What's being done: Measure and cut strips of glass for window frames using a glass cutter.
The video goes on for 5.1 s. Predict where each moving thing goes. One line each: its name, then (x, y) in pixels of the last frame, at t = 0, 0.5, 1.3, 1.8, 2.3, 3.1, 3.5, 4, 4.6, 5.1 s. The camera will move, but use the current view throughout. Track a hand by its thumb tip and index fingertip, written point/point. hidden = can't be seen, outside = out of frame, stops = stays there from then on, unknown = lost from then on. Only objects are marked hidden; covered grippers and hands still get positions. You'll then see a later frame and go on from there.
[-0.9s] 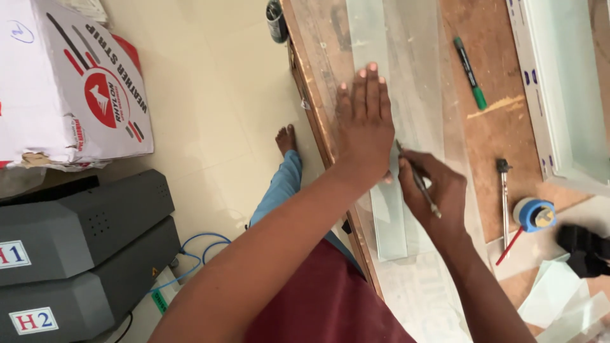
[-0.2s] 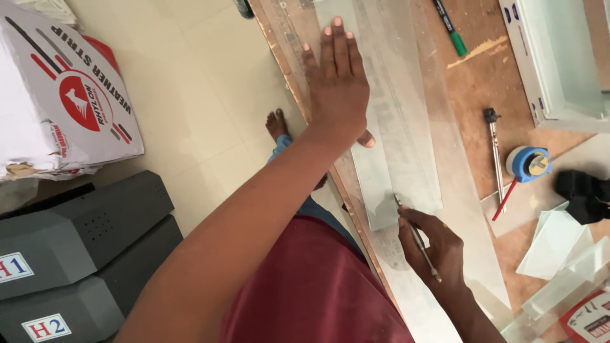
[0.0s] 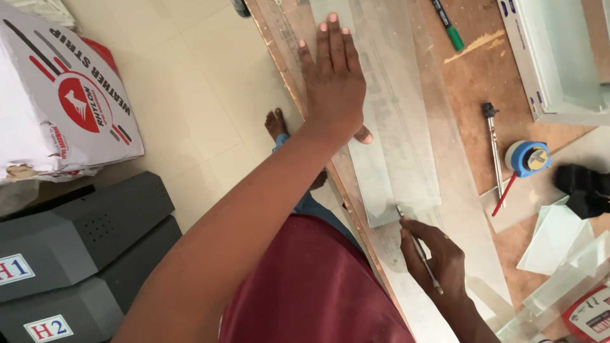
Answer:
metal glass cutter: (419, 250) (420, 264) (392, 220) (433, 196) (465, 195) (455, 246) (438, 258) (441, 262) (447, 277) (480, 306)
narrow glass strip: (353, 103) (353, 103) (348, 76) (332, 70) (308, 53) (303, 8) (321, 19) (320, 56) stops
wide frosted glass sheet: (384, 97) (384, 97) (384, 97) (384, 89) (397, 95) (403, 126) (400, 135) (393, 139) (397, 146) (401, 149)
left hand: (363, 141)/(340, 33) (365, 139)/(342, 29) (366, 174)/(316, 134) (347, 182)/(326, 164) (318, 172)/(308, 163) (324, 125)/(299, 84) (353, 129)/(292, 81) (377, 253)/(350, 227) (393, 274)/(371, 245) (394, 276)/(370, 259)
right hand: (405, 233)/(407, 222) (407, 249)/(409, 236) (366, 215)/(387, 199) (406, 182)/(433, 172) (428, 179)/(471, 172) (437, 229)/(462, 226) (430, 242)/(444, 237) (404, 247)/(448, 241) (412, 261)/(453, 257) (471, 297)/(479, 285)

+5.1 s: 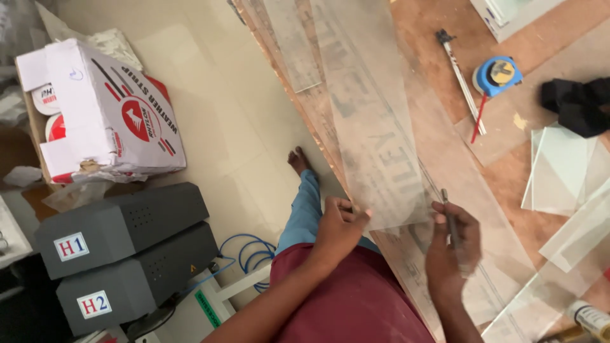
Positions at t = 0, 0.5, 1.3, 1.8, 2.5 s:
metal glass cutter: (451, 227) (417, 271) (412, 255) (411, 254) (444, 218)
wide frosted glass sheet: (367, 105) (373, 114) (385, 116) (388, 116) (385, 119)
left hand: (369, 214)/(349, 204) (382, 181)/(385, 195) (398, 181)/(402, 182) (399, 181)/(403, 181) (396, 180)/(391, 201)
right hand: (438, 216)/(448, 207) (420, 278)/(418, 262) (421, 277)/(410, 267) (422, 277)/(411, 266) (432, 201)/(415, 199)

